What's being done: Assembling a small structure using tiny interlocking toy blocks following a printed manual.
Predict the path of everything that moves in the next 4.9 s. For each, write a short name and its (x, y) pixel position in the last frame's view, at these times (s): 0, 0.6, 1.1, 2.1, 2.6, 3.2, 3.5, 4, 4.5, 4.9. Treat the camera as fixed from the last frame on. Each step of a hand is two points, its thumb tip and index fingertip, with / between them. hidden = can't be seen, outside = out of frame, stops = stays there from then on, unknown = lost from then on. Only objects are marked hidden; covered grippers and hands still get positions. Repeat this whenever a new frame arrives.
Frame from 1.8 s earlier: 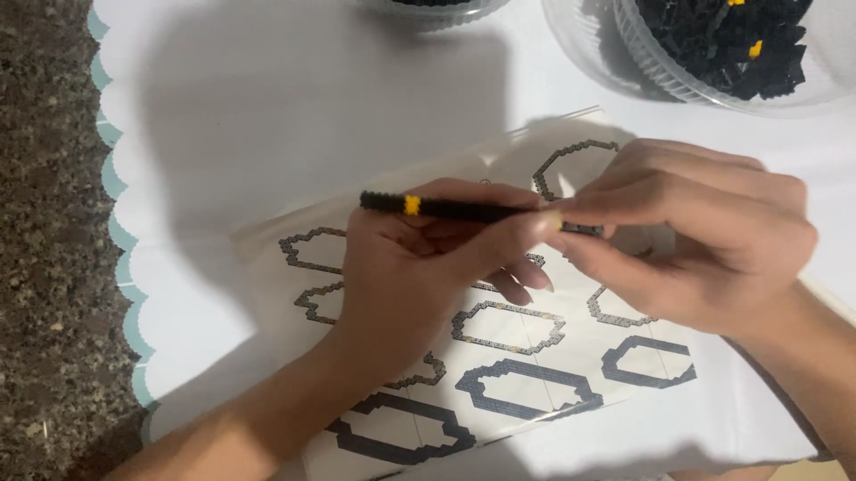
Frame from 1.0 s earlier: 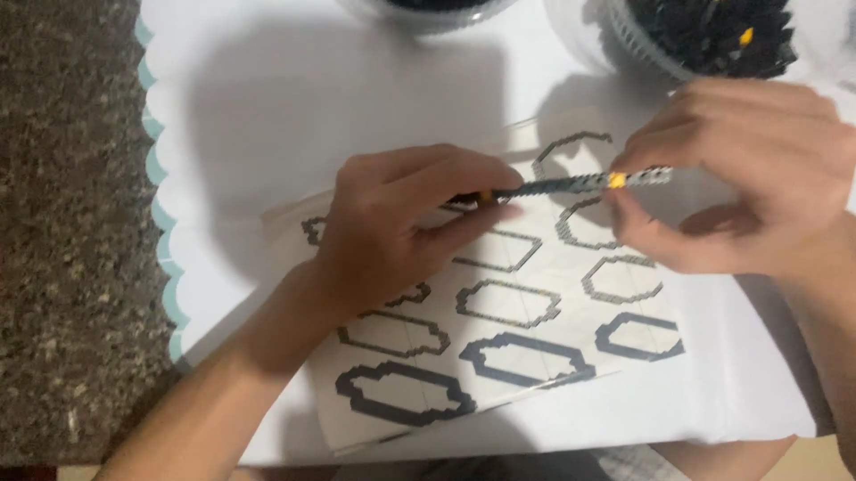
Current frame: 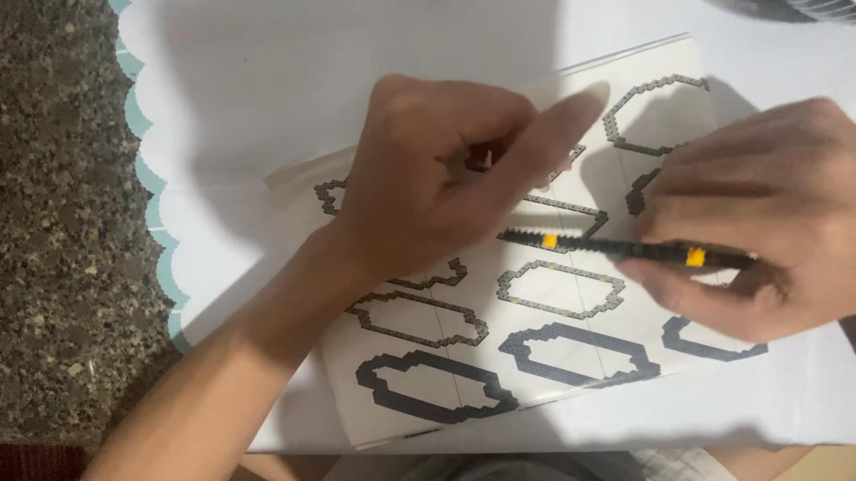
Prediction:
black and yellow block strip: (625, 249) (600, 272) (600, 271) (736, 348) outside (712, 471) (718, 474) (719, 459) (715, 459) (735, 480)
small white mallet: hidden hidden hidden outside outside outside outside outside outside (842, 477)
printed instruction manual: (522, 247) (522, 247) (522, 247) (505, 253) (525, 268) (521, 275) stops
left hand: (588, 126)/(502, 203) (586, 110)/(537, 192) (594, 122)/(526, 194) (574, 472)/(544, 315) (584, 476)/(582, 422) outside/(656, 478) outside outside/(676, 479) outside/(676, 468) outside/(679, 479)
right hand: (610, 255)/(652, 259) (595, 282)/(630, 249) (581, 274)/(612, 260) (705, 380)/(732, 337) outside outside outside outside outside outside

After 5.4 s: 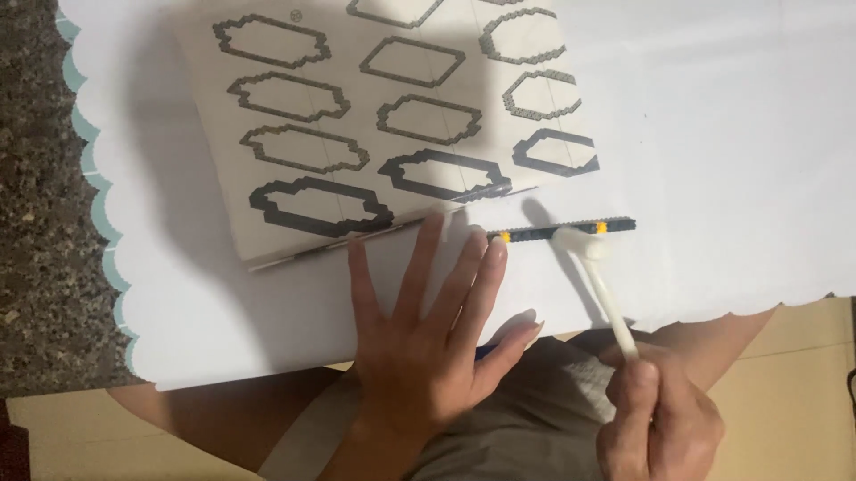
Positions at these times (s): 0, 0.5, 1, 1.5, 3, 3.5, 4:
black and yellow block strip: (554, 232) (555, 230) (557, 228) (560, 225) (570, 216) (584, 218) (591, 221)
small white mallet: (605, 297) (555, 295) (631, 312) (648, 287) (766, 168) stops
left hand: (542, 310)/(495, 248) (537, 315)/(453, 257) (531, 307)/(468, 247) (530, 304)/(488, 244) (169, 368)/(118, 367) unknown
right hand: (650, 386)/(614, 378) (607, 362)/(564, 380) (635, 367)/(601, 374) (682, 373)/(642, 357) (587, 227)/(621, 217) (600, 227)/(633, 222) (609, 235)/(629, 225)

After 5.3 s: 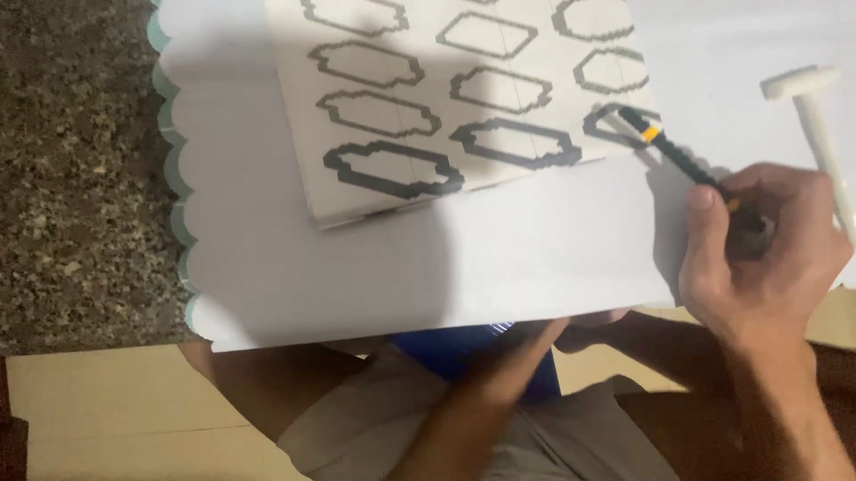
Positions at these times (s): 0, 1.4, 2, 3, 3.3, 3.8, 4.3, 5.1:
black and yellow block strip: (691, 168) (676, 180) (691, 148) (734, 179) (693, 158) outside (480, 37) (494, 49)
left hand: (719, 324)/(686, 326) (255, 318)/(129, 303) (249, 264)/(171, 167) (288, 282)/(177, 171) (250, 185)/(88, 53) outside (435, 30)/(422, 15) (438, 66)/outside
right hand: (705, 188)/(741, 186) (677, 207)/(688, 178) (699, 183)/(719, 171) (726, 201)/(745, 205) (702, 176)/(714, 165) outside (481, 35)/(521, 29) (495, 50)/(533, 41)

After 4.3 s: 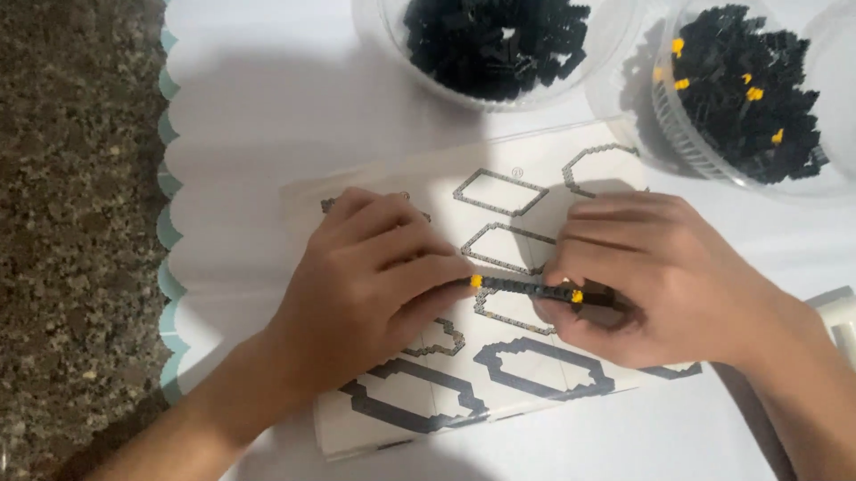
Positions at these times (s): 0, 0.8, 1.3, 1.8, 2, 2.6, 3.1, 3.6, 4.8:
black and yellow block strip: (527, 289) (537, 283) (528, 284) (529, 285) (529, 285) (529, 285) (545, 275) (548, 269) (502, 293)
left hand: (480, 280)/(468, 271) (485, 332)/(491, 224) (453, 281)/(470, 240) (461, 292)/(474, 236) (473, 311)/(484, 228) (471, 310)/(490, 218) (468, 288)/(482, 239) (463, 269)/(467, 257) (475, 236)/(509, 211)
right hand: (530, 294)/(572, 293) (539, 290)/(581, 295) (543, 290)/(571, 292) (624, 256)/(591, 265) (625, 247)/(594, 254) (545, 305)/(562, 284) (561, 277)/(579, 273) (562, 278)/(575, 271) outside

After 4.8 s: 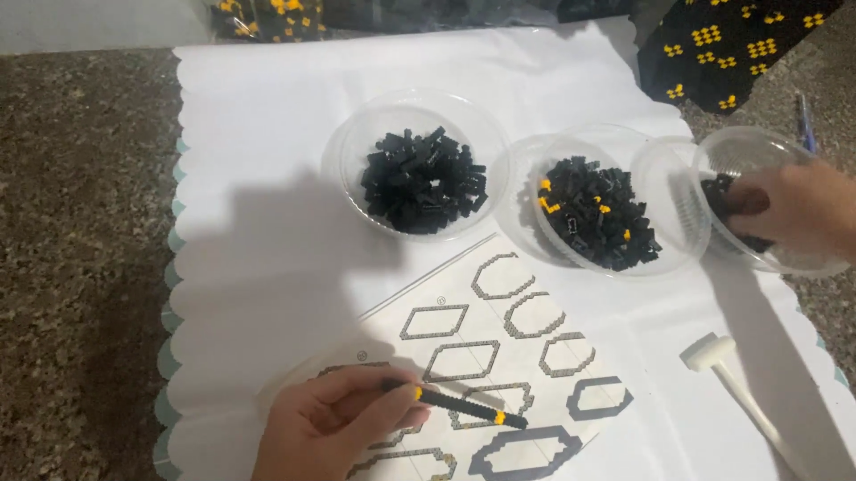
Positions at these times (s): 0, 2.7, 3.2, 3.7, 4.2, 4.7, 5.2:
black and yellow block strip: (457, 405) (457, 416) (457, 436) (441, 447) (426, 408) (424, 392) (445, 438)
tiny black block: hidden (496, 338) (482, 344) (429, 381) outside outside (457, 389)
left hand: (423, 375)/(439, 344) (420, 400)/(425, 378) (428, 414)/(420, 392) (427, 416)/(431, 395) (408, 397)/(409, 370) (389, 377)/(392, 369) (424, 413)/(432, 386)

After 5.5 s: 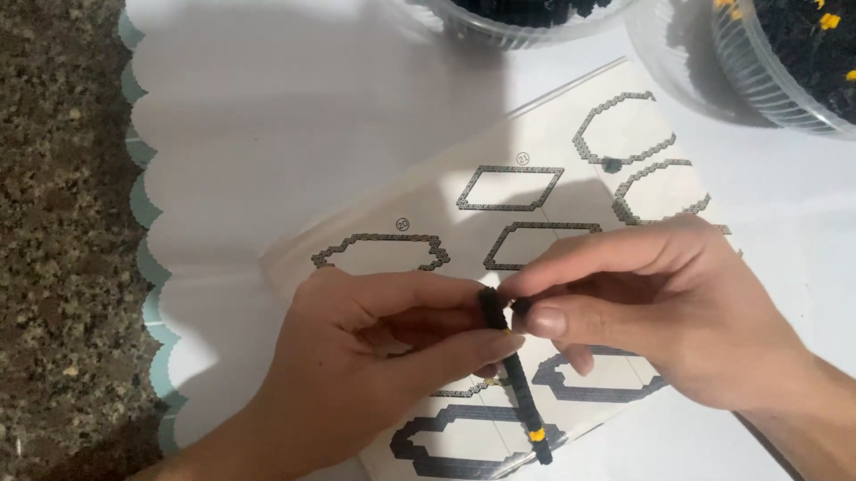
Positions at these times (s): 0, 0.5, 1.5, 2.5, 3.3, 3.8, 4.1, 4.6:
black and yellow block strip: (518, 377) (527, 381) (518, 387) (524, 405) (508, 404) (510, 403) (516, 403) (520, 403)
tiny black block: (520, 307) (515, 316) (523, 318) (519, 326) (522, 335) stops
left hand: (503, 345)/(509, 304) (507, 353)/(514, 323) (498, 354)/(523, 327) (503, 352)/(516, 361) (495, 360)/(525, 341) (491, 361)/(520, 340) (496, 362)/(527, 337) (498, 360)/(520, 357)
right hand: (538, 324)/(514, 282) (536, 326)/(525, 295) (543, 325)/(522, 308) (532, 331)/(515, 324) (537, 334)/(519, 336) stops

